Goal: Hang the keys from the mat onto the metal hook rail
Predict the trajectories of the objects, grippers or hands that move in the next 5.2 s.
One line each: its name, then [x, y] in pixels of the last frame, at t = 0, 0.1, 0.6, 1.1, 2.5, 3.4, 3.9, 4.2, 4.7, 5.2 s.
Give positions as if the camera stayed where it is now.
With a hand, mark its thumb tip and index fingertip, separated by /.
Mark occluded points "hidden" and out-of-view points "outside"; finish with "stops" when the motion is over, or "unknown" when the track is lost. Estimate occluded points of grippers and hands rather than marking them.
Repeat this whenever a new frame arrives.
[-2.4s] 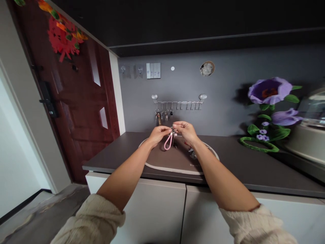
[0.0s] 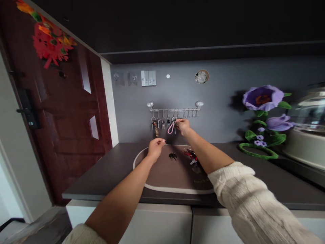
small black-headed keys: [173, 157] [173, 157] [173, 157] [173, 157] [170, 153] [173, 143] [184, 124] [182, 121] [178, 122] [179, 123]
left hand: [165, 140]/[166, 141] [165, 141]/[166, 141] [166, 141]/[167, 141] [166, 144]/[167, 143] [169, 147]/[170, 149] [173, 138]/[172, 139] [173, 138]/[174, 140] stops
right hand: [177, 121]/[176, 121] [177, 121]/[176, 121] [176, 123]/[175, 121] [175, 135]/[174, 133] [171, 146]/[172, 147] [175, 138]/[175, 139] [186, 120]/[185, 121] [183, 116]/[182, 116] [180, 119]/[180, 119] [183, 121]/[181, 121]

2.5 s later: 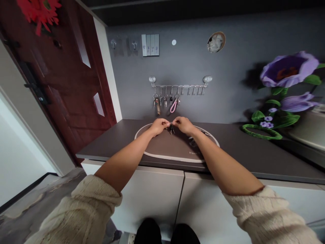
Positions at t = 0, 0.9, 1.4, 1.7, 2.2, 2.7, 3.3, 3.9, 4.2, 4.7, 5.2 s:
small black-headed keys: [171, 129] [174, 119] [188, 100] [186, 97] [182, 99] stops
left hand: [171, 124]/[171, 125] [174, 115]/[174, 116] [175, 115]/[176, 118] [174, 117]/[175, 119] [175, 116]/[176, 119] [176, 117]/[177, 120] [178, 120]/[179, 121] [180, 126]/[181, 127] [180, 126]/[181, 127] [179, 125]/[180, 127] [181, 125]/[183, 125]
right hand: [173, 123]/[173, 124] [177, 114]/[177, 116] [190, 97]/[190, 97] [188, 93]/[187, 93] [185, 96]/[184, 96] [187, 99]/[186, 99] [193, 109]/[192, 109] [190, 132]/[189, 133] [192, 134]/[189, 134] [193, 134]/[190, 135] [189, 129]/[189, 131]

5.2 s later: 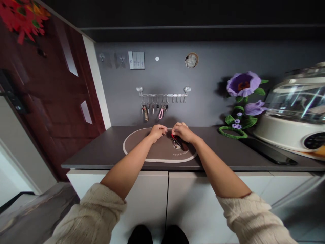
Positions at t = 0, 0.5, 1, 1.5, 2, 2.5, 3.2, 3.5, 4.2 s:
silver keys with red tag: [174, 138] [172, 135] [174, 132] [174, 130] [170, 126] [170, 128] [170, 125] [172, 117] [174, 108]
left hand: [166, 130]/[168, 129] [171, 127]/[172, 129] [174, 130]/[174, 132] [174, 133]/[173, 130] [168, 123]/[167, 122] [169, 121]/[167, 120] [167, 120]/[167, 119] [164, 119]/[165, 120] [164, 121]/[165, 122]
right hand: [173, 133]/[173, 135] [173, 127]/[173, 128] [176, 120]/[176, 122] [176, 118]/[176, 120] [176, 119]/[177, 118] [174, 120]/[172, 122] [172, 118]/[172, 120] [173, 109]/[174, 111] [176, 101]/[176, 101]

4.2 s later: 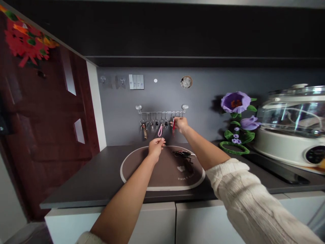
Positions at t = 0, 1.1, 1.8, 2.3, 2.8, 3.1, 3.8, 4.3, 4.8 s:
keys with brown leather strap: [188, 164] [188, 164] [188, 164] [188, 164] [186, 164] [186, 163] [184, 160] [183, 158] [182, 155]
left hand: [164, 139]/[165, 140] [164, 140]/[165, 141] [168, 145]/[169, 144] [170, 149]/[171, 149] [170, 149]/[171, 149] [170, 149]/[171, 149] [177, 147]/[176, 146] [177, 144]/[177, 143] [177, 143]/[177, 142]
right hand: [175, 118]/[174, 119] [173, 124]/[172, 124] [179, 140]/[179, 140] [181, 153]/[182, 153] [181, 155]/[181, 155] [180, 152]/[181, 154] [180, 146]/[180, 147] [180, 142]/[179, 144] [180, 141]/[180, 143]

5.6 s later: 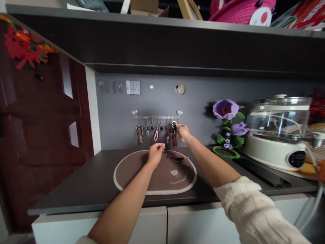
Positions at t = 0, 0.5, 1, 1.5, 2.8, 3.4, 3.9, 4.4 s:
keys with black fob: [179, 159] [179, 159] [179, 159] [179, 159] [177, 158] [176, 158] [172, 157] [171, 155]
left hand: [165, 144]/[166, 145] [164, 145]/[164, 146] [164, 145]/[164, 146] [165, 147]/[165, 147] [169, 157]/[169, 157] [174, 155]/[173, 153] [172, 150]/[172, 150] [171, 149]/[171, 147]
right hand: [174, 124]/[175, 126] [173, 124]/[173, 125] [172, 125]/[172, 128] [173, 131]/[173, 132] [175, 157]/[176, 157] [174, 152]/[175, 151] [174, 148]/[174, 149] [175, 149]/[174, 148]

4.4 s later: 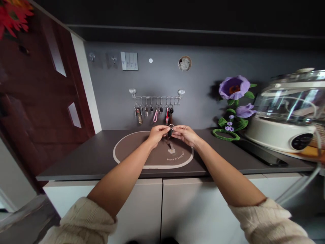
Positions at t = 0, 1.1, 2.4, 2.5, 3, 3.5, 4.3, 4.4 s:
keys with black fob: [170, 134] [178, 112] [175, 114] stops
left hand: [171, 128]/[170, 128] [167, 127]/[167, 127] [166, 127]/[166, 127] [166, 127]/[166, 127] [166, 126]/[165, 127] [164, 127]/[164, 127] [163, 137]/[163, 135] [163, 137]/[164, 135]
right hand: [174, 129]/[174, 128] [180, 106]/[180, 105] [177, 108]/[177, 108] [177, 108]/[177, 108] [178, 108]/[178, 110] [178, 119]/[177, 119] [168, 137]/[166, 136] [168, 138]/[167, 137]

